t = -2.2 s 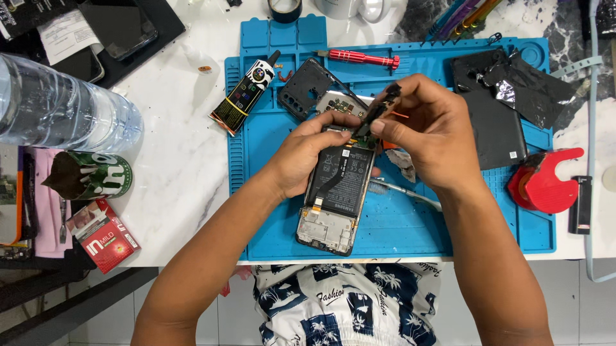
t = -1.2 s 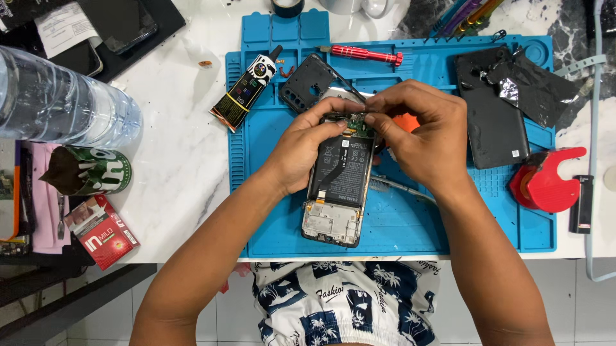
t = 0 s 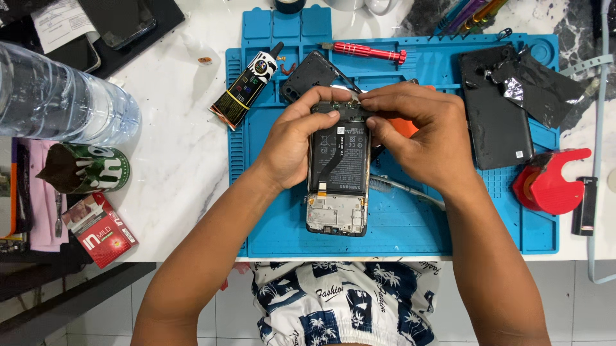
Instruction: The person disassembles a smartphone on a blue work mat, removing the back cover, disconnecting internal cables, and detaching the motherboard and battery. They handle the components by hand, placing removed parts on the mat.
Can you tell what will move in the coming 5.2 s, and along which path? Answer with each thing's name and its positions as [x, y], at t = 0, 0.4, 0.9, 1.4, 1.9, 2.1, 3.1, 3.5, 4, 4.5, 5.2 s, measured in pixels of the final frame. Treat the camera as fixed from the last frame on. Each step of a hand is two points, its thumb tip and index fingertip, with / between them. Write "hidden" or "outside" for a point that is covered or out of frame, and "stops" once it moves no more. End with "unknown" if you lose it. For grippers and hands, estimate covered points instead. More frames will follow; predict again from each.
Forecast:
opened smartphone chassis with battery: [339, 169] [341, 166] [341, 165] [343, 166] [343, 165] [344, 164] [264, 96] [266, 99] [273, 104] [300, 126] [299, 123]
small black plastic speaker cover: [342, 111] [343, 106] [343, 106] [345, 108] [368, 90] [364, 93] [335, 159] [335, 157] [335, 157] [335, 157] hidden
black flex cable with orange connectors: hidden hidden hidden hidden hidden hidden hidden hidden hidden [362, 104] [319, 120]
left hand: [336, 113]/[348, 99] [342, 112]/[347, 94] [340, 111]/[346, 97] [344, 114]/[351, 100] [346, 117]/[353, 101] [348, 118]/[354, 101] [240, 50]/[268, 26] [236, 55]/[269, 28] [247, 62]/[285, 41] [299, 95]/[302, 63] [314, 96]/[297, 64]
right hand: [367, 117]/[362, 106] [373, 109]/[373, 101] [372, 111]/[374, 103] [372, 115]/[377, 110] [401, 96]/[403, 101] [398, 99]/[399, 103] [343, 141]/[349, 145] [373, 150]/[375, 138] [378, 150]/[365, 135] [378, 138]/[397, 117] [332, 150]/[352, 145]

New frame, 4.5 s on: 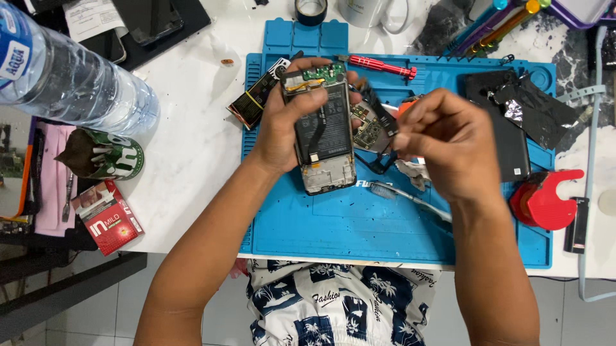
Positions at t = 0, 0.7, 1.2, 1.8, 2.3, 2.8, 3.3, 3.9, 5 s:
opened smartphone chassis with battery: [321, 127] [320, 124] [341, 150] [346, 154] [349, 157] [352, 159] [350, 157] [357, 159] [355, 163]
black flex cable with orange connectors: [379, 111] [338, 123] [355, 154] [359, 161] [362, 164] [365, 166] [362, 166] hidden [366, 172]
left hand: [324, 97]/[327, 69] [337, 99]/[324, 69] [362, 138]/[356, 98] [373, 149]/[367, 108] [376, 156]/[372, 116] [377, 160]/[376, 122] [376, 157]/[373, 120] [381, 156]/[382, 132] [364, 135]/[372, 137]
right hand: [393, 143]/[411, 125] [346, 152]/[366, 149] [367, 127]/[382, 113] [372, 131]/[390, 133] [372, 138]/[392, 139] [368, 145]/[393, 143] [373, 140]/[391, 140] [376, 145]/[385, 144] [381, 139]/[387, 144]

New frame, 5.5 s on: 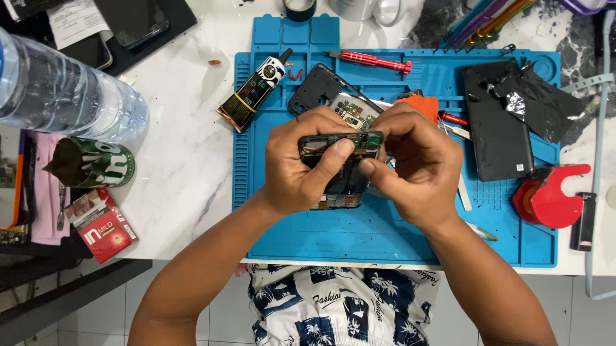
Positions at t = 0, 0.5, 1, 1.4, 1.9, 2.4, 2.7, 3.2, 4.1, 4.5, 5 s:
opened smartphone chassis with battery: [342, 168] [345, 170] [341, 168] [304, 140] [282, 123] [286, 133] [296, 142] [326, 178] [329, 179] [331, 174] [330, 171]
small black plastic speaker cover: hidden hidden hidden [373, 167] [354, 161] [337, 155] [335, 141] [393, 139] [338, 121] [337, 117] [335, 122]
black flex cable with orange connectors: [354, 176] [357, 180] [354, 175] [314, 132] [288, 113] [297, 126] [310, 135] [341, 174] [346, 173] [347, 171] [347, 168]
left hand: [346, 135]/[357, 137] [353, 142]/[361, 144] [355, 136]/[356, 137] [299, 79]/[294, 79] [268, 62]/[266, 73] [282, 70]/[276, 84] [309, 84]/[304, 93] [357, 134]/[348, 138] [351, 139]/[356, 113] [347, 141]/[349, 102] [346, 139]/[348, 99]
right hand: [358, 157]/[370, 142] [359, 152]/[377, 148] [362, 139]/[374, 141] [377, 126]/[379, 123] [321, 165]/[335, 116] [330, 163]/[333, 131] [350, 152]/[345, 147] [398, 108]/[395, 88] [357, 123]/[355, 123] [360, 121]/[355, 119] [361, 124]/[353, 124]

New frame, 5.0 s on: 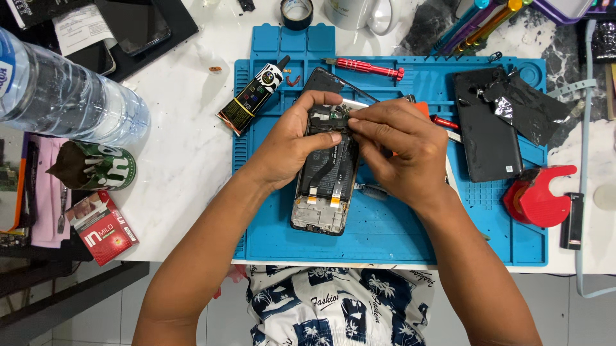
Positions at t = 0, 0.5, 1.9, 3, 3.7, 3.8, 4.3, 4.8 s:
small black plastic speaker cover: [330, 123] hidden hidden [347, 126] [340, 124] [343, 121] [341, 120] [342, 125]
left hand: [341, 140]/[343, 103] [342, 146]/[346, 109] [344, 140]/[343, 106] [343, 141]/[346, 103] [320, 117]/[353, 97] [319, 118]/[350, 96] [321, 119]/[351, 96] [324, 150]/[354, 104]
right hand: [356, 126]/[348, 125] [364, 119]/[354, 116] [373, 114]/[377, 109] [363, 122]/[365, 119] [353, 126]/[361, 122] [357, 122]/[366, 119] [356, 122]/[360, 122] [358, 121]/[358, 127]

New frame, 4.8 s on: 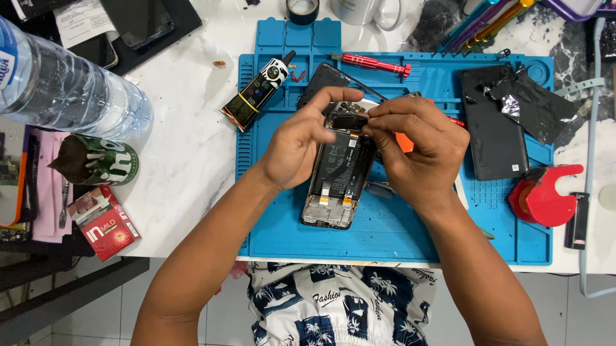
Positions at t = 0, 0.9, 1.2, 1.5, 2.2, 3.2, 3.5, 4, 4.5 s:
left hand: [331, 147]/[362, 100] [336, 154]/[365, 103] [328, 127]/[365, 93] [327, 127]/[364, 93] [335, 129]/[361, 98] [331, 122]/[365, 100] [338, 127]/[363, 95] [340, 121]/[361, 95] [345, 124]/[363, 96]
right hand: [366, 118]/[367, 123] [365, 121]/[374, 120] [367, 119]/[375, 119] [370, 122]/[374, 121] [360, 125]/[356, 125] [353, 126]/[349, 129] [357, 125]/[354, 127] [387, 112]/[392, 112] [380, 122]/[381, 119]

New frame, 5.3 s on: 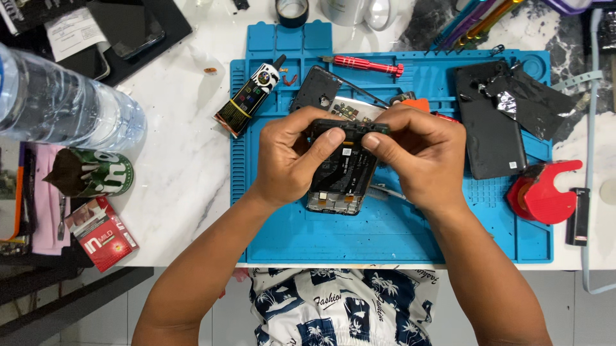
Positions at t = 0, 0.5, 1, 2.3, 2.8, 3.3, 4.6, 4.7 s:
opened smartphone chassis with battery: [344, 167] [345, 172] [344, 175] [325, 163] [298, 147] [295, 139] [290, 148] [291, 153]
small black plastic speaker cover: [350, 130] [351, 138] [349, 141] [317, 106] [287, 89] [279, 77] [276, 89] [279, 94]
black flex cable with orange connectors: [358, 171] [359, 176] [357, 178] [336, 155] [305, 138] [299, 127] [302, 134] [303, 138]
left hand: [337, 134]/[344, 129] [344, 142]/[342, 139] [345, 145]/[340, 143] [331, 111]/[346, 95] [294, 92]/[309, 83] [269, 76]/[304, 67] [252, 66]/[300, 64] [247, 65]/[305, 69]
right hand: [365, 135]/[374, 138] [365, 142]/[375, 146] [361, 149]/[369, 147] [462, 69]/[432, 74] [467, 82]/[452, 87] [442, 173]/[443, 171] [360, 172]/[372, 105] [355, 170]/[377, 91]

